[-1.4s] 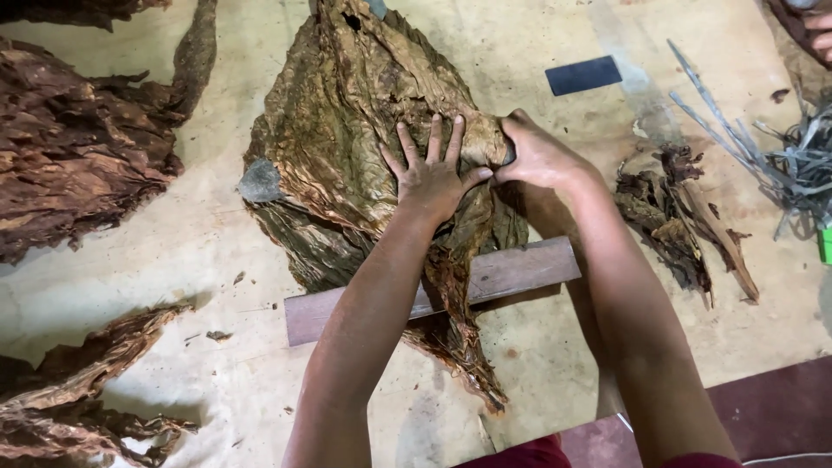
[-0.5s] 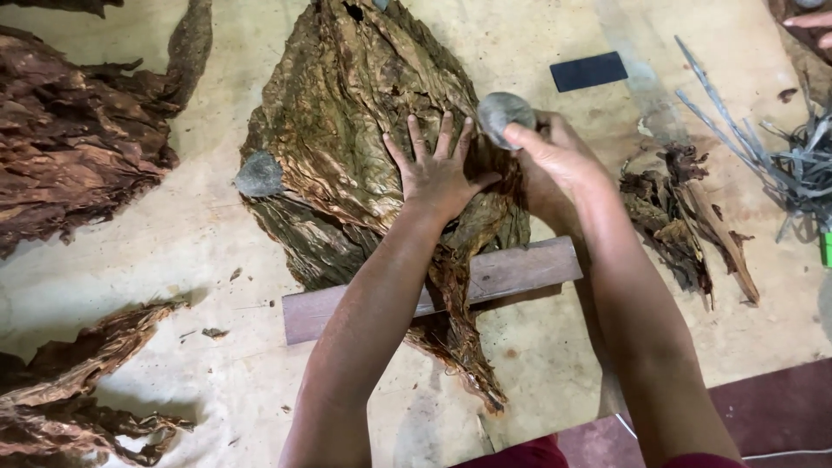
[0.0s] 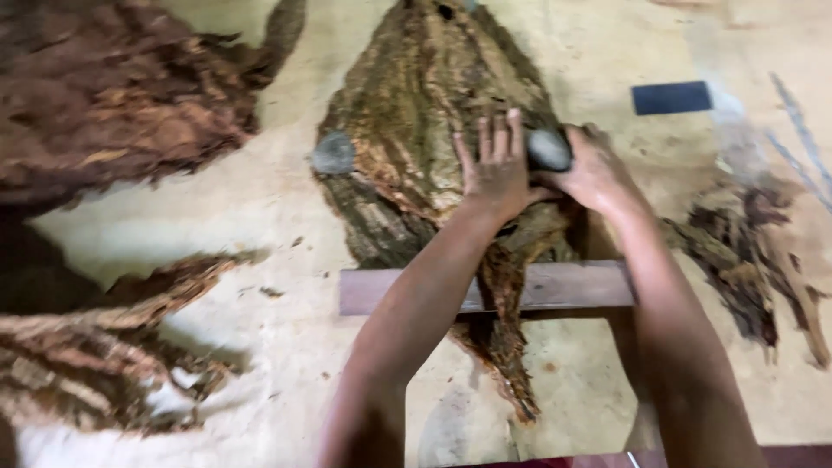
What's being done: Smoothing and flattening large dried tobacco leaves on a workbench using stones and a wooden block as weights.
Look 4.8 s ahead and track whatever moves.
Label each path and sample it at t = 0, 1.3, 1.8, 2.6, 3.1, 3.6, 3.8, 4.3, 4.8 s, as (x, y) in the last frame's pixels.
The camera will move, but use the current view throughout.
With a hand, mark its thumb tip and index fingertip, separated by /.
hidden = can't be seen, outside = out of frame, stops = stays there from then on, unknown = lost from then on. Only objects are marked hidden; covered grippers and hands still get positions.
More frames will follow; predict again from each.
oval speckled gray stone: (333, 153) (368, 38) (492, 41) (349, 161) stops
long wooden block: (487, 287) (487, 287) (487, 287) (487, 287) (487, 287) (494, 285) (497, 290) (641, 202) (460, 231)
large olive-brown tobacco leaf: (442, 130) (430, 144) (441, 137) (448, 134) (447, 160) (448, 155) (451, 152) (449, 170) (447, 153)
left hand: (550, 196)/(515, 116) (337, 165)/(344, 169) (361, 138)/(353, 134) (313, 175)/(311, 160) (420, 249)/(459, 226) (460, 226)/(480, 174) (471, 213)/(470, 190) (427, 260)/(475, 249) (461, 336)/(493, 307)
right hand: (533, 178)/(561, 134) (346, 52)/(353, 20) (481, 43)/(499, 22) (362, 181)/(338, 146) (541, 268)/(533, 256) (518, 324)/(554, 252) (523, 331)/(546, 262) (673, 319)/(735, 263) (521, 277)/(542, 212)

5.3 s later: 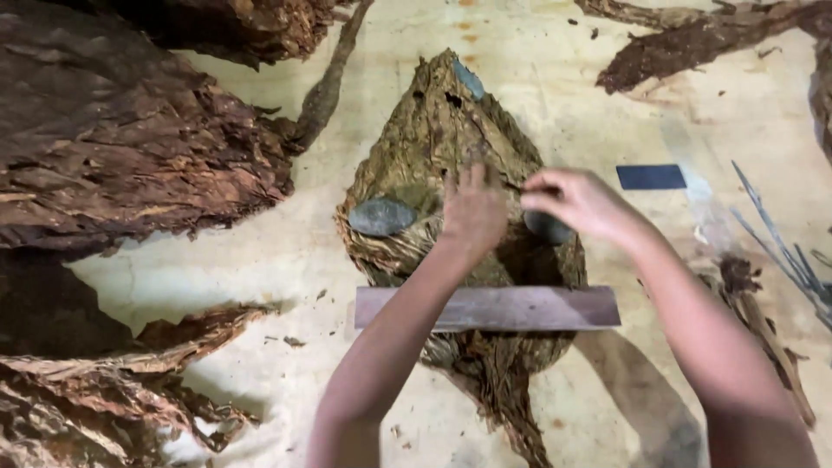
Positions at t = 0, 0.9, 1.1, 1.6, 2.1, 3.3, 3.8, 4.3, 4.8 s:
blue-green stone: (468, 81) (468, 81) (468, 81) (468, 81) (466, 84) (457, 145) (452, 113) (436, 89) (434, 87)
left hand: (503, 205)/(495, 178) (493, 187)/(457, 151) (493, 186)/(459, 153) (489, 175)/(468, 147) (484, 173)/(470, 155) (484, 183)/(469, 166) (487, 183)/(470, 159) (485, 189)/(471, 158) (480, 184)/(462, 157)
right hand: (524, 206)/(525, 197) (421, 72)/(433, 66) (422, 62)/(432, 56) (487, 14)/outside (471, 100)/(477, 84) (467, 167)/(475, 137) (451, 129)/(466, 106) (443, 113)/(434, 78) (430, 108)/(436, 73)

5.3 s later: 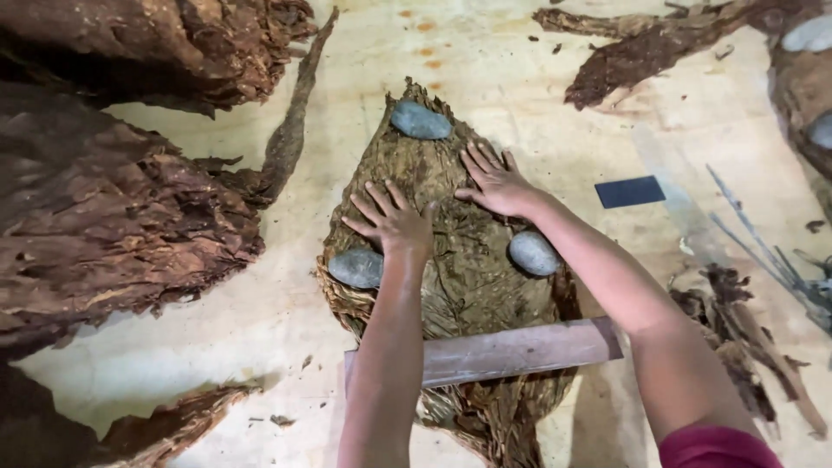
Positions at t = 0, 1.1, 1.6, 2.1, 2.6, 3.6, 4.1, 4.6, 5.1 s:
tobacco leaf with reddish folded edges: hidden hidden hidden hidden hidden outside (91, 341) (509, 303) (487, 301)
left hand: (433, 204)/(387, 184) (410, 186)/(380, 158) (418, 160)/(384, 130) (356, 182)/(341, 171) (395, 279)/(379, 254) outside (25, 382)/outside (475, 326)/(435, 227) (454, 254)/(445, 238)
right hand: (454, 193)/(460, 155) (427, 291)/(432, 239) (423, 297)/(429, 243) (420, 295)/(427, 242) (426, 287)/(430, 243) (425, 274)/(438, 230) (441, 258)/(452, 229) (514, 217)/(501, 190) (470, 243)/(471, 203)

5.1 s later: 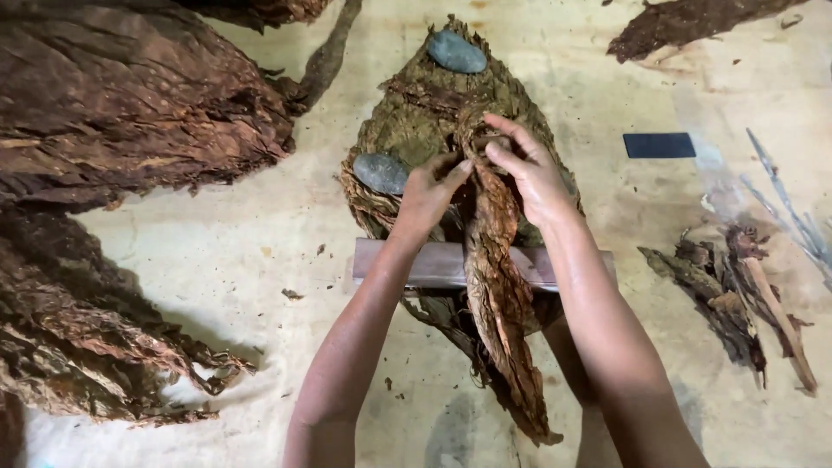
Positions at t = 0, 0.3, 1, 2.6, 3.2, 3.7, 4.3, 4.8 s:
tobacco leaf with reddish folded edges: (491, 214) (492, 217) (476, 202) (493, 203) (489, 173) (519, 137) (474, 187) (478, 199)
left hand: (467, 164)/(461, 156) (471, 180)/(469, 170) (408, 153)/(406, 155) (399, 170)/(380, 138) (371, 157)/(348, 91) (366, 135)/(347, 51) (382, 147)/(373, 122) (396, 230)/(445, 225)
right hand: (482, 150)/(489, 113) (475, 155)/(482, 147) (510, 139)/(509, 142) (620, 133)/(622, 140) (634, 116)/(642, 101) (735, 80)/(748, 59) (554, 142)/(558, 130) (562, 219)/(548, 204)

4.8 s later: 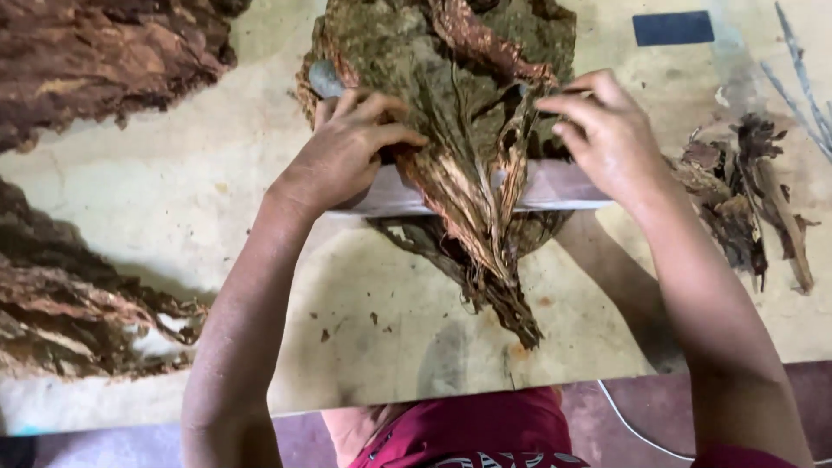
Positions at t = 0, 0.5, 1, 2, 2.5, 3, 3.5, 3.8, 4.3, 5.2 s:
long wooden block: (473, 189) (473, 189) (473, 189) (473, 189) (473, 189) (473, 189) (473, 189) (473, 189) (473, 189) (504, 239)
tobacco leaf with reddish folded edges: (458, 104) (459, 108) (466, 108) (458, 110) (452, 106) (464, 104) (463, 106) (462, 104) (456, 110) (466, 61)
left hand: (364, 149)/(420, 140) (379, 169)/(372, 161) (355, 179)/(342, 171) (366, 231)/(387, 207) (545, 218)/(542, 147) (545, 220)/(533, 159) (539, 222)/(535, 159) (493, 253)/(528, 204) (494, 268)/(531, 208) (499, 37)/(491, 69)
right hand: (557, 123)/(541, 105) (575, 142)/(558, 140) (595, 148)/(588, 146) (578, 212)/(580, 186) (527, 213)/(541, 188) (565, 204)/(565, 193) (583, 196)/(583, 192) (605, 193)/(601, 188) (525, 219)/(540, 218) (570, 279)/(591, 202)

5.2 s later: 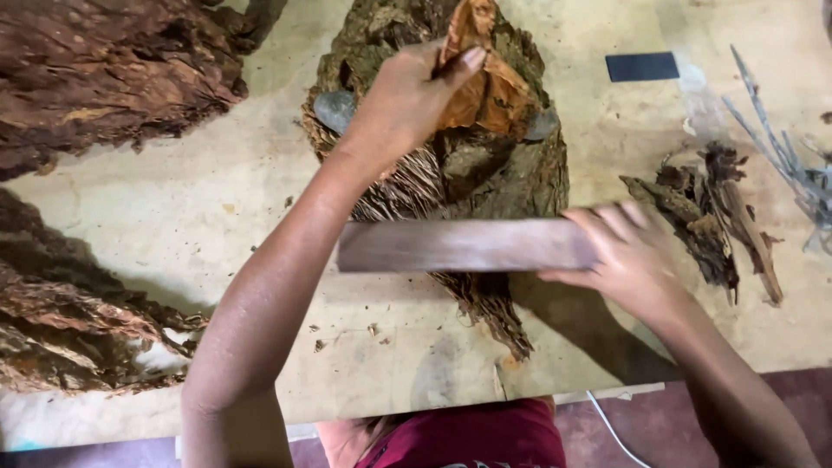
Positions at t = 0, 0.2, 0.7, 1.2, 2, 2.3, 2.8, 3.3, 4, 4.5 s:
long wooden block: (487, 246) (573, 266) (540, 151) (423, 192) (629, 82) (613, 102) (617, 125) (617, 125) (617, 125) (613, 119)
tobacco leaf with reddish folded edges: (449, 85) (450, 88) (420, 147) (438, 115) (457, 111) (457, 111) (444, 131) (450, 131) (446, 136) (446, 139)
left hand: (474, 63)/(469, 90) (474, 85)/(475, 107) (468, 275)/(501, 241) (466, 294)/(497, 272) (518, 232)/(517, 184) (501, 206)/(507, 162) (514, 225)/(524, 178) (518, 239)/(524, 207) (547, 276)/(544, 231) (556, 277)/(548, 231)
right hand: (549, 284)/(567, 212) (640, 318)/(673, 254) (607, 255)/(645, 201) (492, 231)/(522, 177) (623, 157)/(630, 154) (615, 154)/(648, 135) (527, 185)/(535, 185) (554, 203)/(553, 188) (555, 207)/(565, 170) (599, 154)/(643, 126)

